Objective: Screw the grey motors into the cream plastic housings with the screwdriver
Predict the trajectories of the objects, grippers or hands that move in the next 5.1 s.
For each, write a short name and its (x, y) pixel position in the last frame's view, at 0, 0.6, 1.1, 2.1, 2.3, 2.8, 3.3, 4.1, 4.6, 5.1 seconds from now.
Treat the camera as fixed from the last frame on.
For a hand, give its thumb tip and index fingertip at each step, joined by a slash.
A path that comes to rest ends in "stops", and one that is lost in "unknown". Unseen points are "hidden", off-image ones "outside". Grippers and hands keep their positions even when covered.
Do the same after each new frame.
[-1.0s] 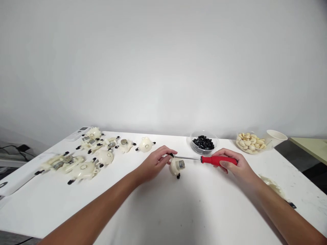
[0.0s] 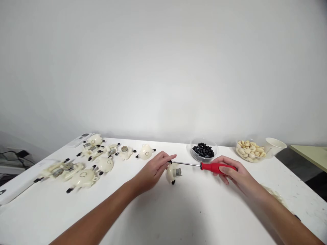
red-handled screwdriver: (210, 167) (208, 168) (214, 158) (201, 169) (201, 169) (202, 169) (202, 170) (204, 167) (203, 163) (203, 169)
cream plastic housing with grey motor: (173, 172) (186, 173) stops
small black clip: (170, 162) (178, 171) hidden hidden hidden hidden hidden hidden hidden hidden
left hand: (167, 163)/(178, 158) (175, 169)/(179, 164) (173, 169)/(178, 159) (167, 154)/(169, 158) (167, 154)/(169, 158) (167, 156)/(170, 159) (167, 156)/(170, 159) (167, 156)/(169, 159) stops
right hand: (218, 166)/(214, 166) (214, 168)/(212, 169) (219, 166)/(210, 155) (203, 177)/(201, 168) (204, 176)/(201, 168) (207, 177)/(202, 167) (207, 177)/(202, 168) (214, 164)/(215, 172) (214, 163)/(213, 167) (208, 172)/(208, 174)

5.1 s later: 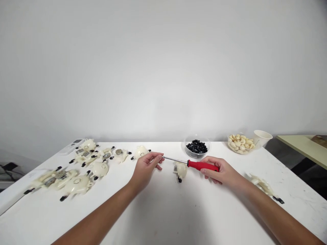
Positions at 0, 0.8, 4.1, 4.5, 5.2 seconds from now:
red-handled screwdriver: (196, 165) (202, 160) (210, 166) (205, 169) (206, 161)
small black clip: hidden hidden (203, 176) (203, 177) (198, 166)
left hand: (162, 155)/(163, 156) (167, 162)/(167, 160) (210, 168)/(217, 178) (182, 170)/(182, 153) (188, 177)/(189, 170)
right hand: (201, 167)/(201, 170) (201, 170)/(206, 173) (208, 173)/(207, 172) (207, 179)/(204, 177) (198, 169)/(200, 166)

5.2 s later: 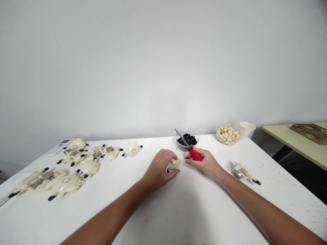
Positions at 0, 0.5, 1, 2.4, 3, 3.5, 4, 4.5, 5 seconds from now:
red-handled screwdriver: (194, 153) (189, 158) (187, 158) (188, 159) (193, 150) stops
cream plastic housing with grey motor: (174, 165) (173, 166) (173, 165) (178, 177) (163, 154) stops
small black clip: (186, 159) (184, 162) (182, 162) (180, 163) (161, 145) stops
left hand: (176, 169)/(177, 163) (177, 169)/(178, 165) (175, 164)/(179, 164) (178, 165)/(179, 168) (161, 146)/(163, 147) stops
right hand: (186, 161)/(188, 158) (184, 166)/(184, 162) (181, 165)/(184, 166) (181, 167)/(180, 162) (196, 161)/(191, 148) (199, 158)/(198, 151) (198, 157)/(198, 151) (198, 157)/(197, 150) (199, 156)/(201, 150)

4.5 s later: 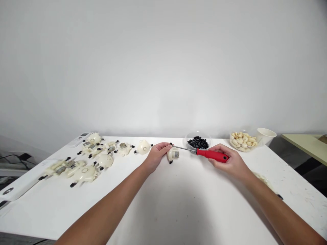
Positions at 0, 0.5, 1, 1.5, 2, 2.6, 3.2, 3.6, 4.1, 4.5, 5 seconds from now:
red-handled screwdriver: (205, 153) (206, 152) (205, 149) (204, 152) (204, 150) (204, 148) (204, 150) (206, 149) (206, 148) (202, 148) (197, 152)
cream plastic housing with grey motor: (173, 154) (173, 155) (173, 155) (172, 154) (173, 154) (173, 154) (173, 154) (174, 154) (174, 154) (170, 152) (166, 150)
left hand: (171, 146)/(173, 146) (172, 146)/(174, 147) (172, 146)/(174, 147) (171, 146)/(174, 146) (171, 146)/(173, 146) (171, 146)/(173, 146) (171, 146)/(173, 146) (172, 146)/(174, 147) (179, 161)/(177, 147) unknown
right hand: (211, 160)/(210, 153) (212, 159)/(214, 153) (214, 150)/(216, 151) (215, 149)/(219, 157) (215, 148)/(219, 155) (215, 148)/(217, 151) (215, 149)/(218, 155) (216, 148)/(216, 148) (215, 148)/(215, 148) (210, 151)/(208, 147) (204, 160)/(202, 151)

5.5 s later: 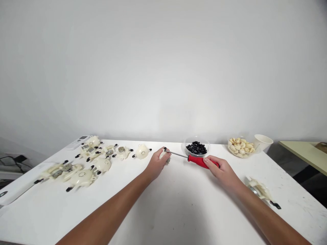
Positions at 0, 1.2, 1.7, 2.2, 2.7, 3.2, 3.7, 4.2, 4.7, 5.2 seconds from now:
red-handled screwdriver: (196, 160) (194, 167) (194, 167) (195, 167) (193, 165) (196, 168) (197, 164) (197, 169) stops
right hand: (204, 159)/(207, 168) (196, 172)/(194, 167) (195, 174)/(194, 169) (197, 168)/(199, 171) (195, 173)/(194, 166) (200, 163)/(202, 174) (199, 172)/(197, 164) (199, 166)/(197, 173) (199, 168)/(201, 173) (199, 166)/(200, 171)

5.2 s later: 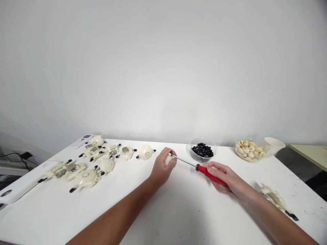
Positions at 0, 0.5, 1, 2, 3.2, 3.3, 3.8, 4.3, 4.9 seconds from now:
red-handled screwdriver: (204, 171) (204, 173) (210, 174) (206, 171) (205, 170) (207, 166) (210, 167) (210, 168) (209, 172)
cream plastic housing with grey motor: (170, 159) (171, 159) (171, 156) (190, 176) (191, 175) (185, 168) (178, 156) (187, 159) (193, 165)
left hand: (175, 159)/(176, 158) (175, 159)/(177, 161) (177, 157)/(173, 152) (197, 187)/(197, 170) (197, 179)/(197, 171) (187, 163)/(192, 165) (174, 148)/(184, 152) (184, 157)/(189, 153) (191, 167)/(193, 155)
right hand: (207, 169)/(208, 174) (203, 174)/(211, 181) (207, 178)/(217, 188) (199, 177)/(204, 179) (202, 174)/(202, 175) (203, 170)/(205, 174) (204, 168)/(208, 175) (202, 173)/(203, 172) (201, 174)/(200, 172)

